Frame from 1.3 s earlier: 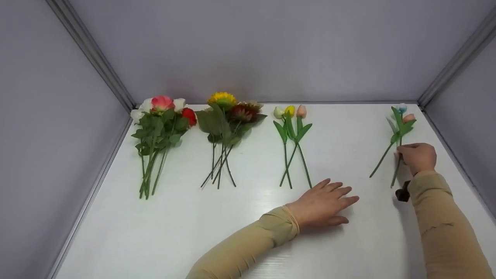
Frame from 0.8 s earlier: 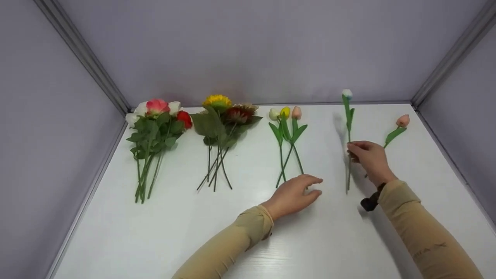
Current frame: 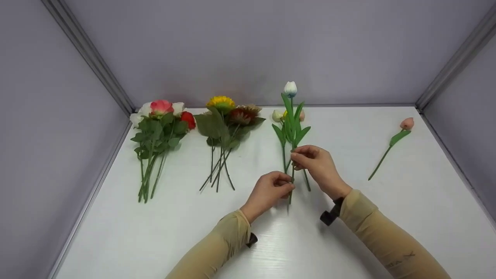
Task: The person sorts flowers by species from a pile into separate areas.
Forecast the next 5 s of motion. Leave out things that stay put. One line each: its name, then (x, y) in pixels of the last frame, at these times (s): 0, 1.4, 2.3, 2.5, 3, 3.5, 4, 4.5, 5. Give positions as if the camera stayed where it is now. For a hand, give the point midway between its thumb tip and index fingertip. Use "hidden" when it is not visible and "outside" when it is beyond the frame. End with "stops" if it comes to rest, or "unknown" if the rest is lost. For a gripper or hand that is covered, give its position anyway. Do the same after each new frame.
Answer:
white and blue tulip: (293, 143) (297, 146) (305, 144) stops
peach pink tulip: (391, 147) (391, 147) (391, 147) (391, 147) (391, 147) (391, 147) (389, 148) (393, 154) (364, 138)
right hand: (292, 152) (300, 144) (306, 147) (306, 146) (333, 146) (386, 148) (385, 152) (390, 160) (359, 141)

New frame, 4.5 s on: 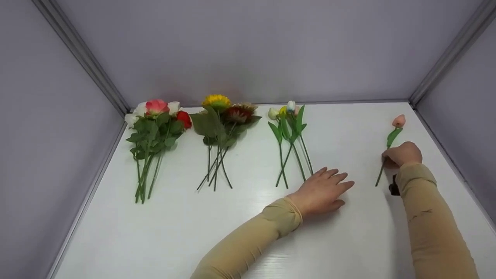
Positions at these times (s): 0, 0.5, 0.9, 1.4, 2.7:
peach pink tulip: (387, 149) (360, 133) (304, 128) (286, 133) (282, 141)
left hand: (347, 190) (319, 175) (296, 169) (286, 175) (288, 156)
right hand: (385, 155) (355, 137) (303, 137) (285, 142) (304, 144)

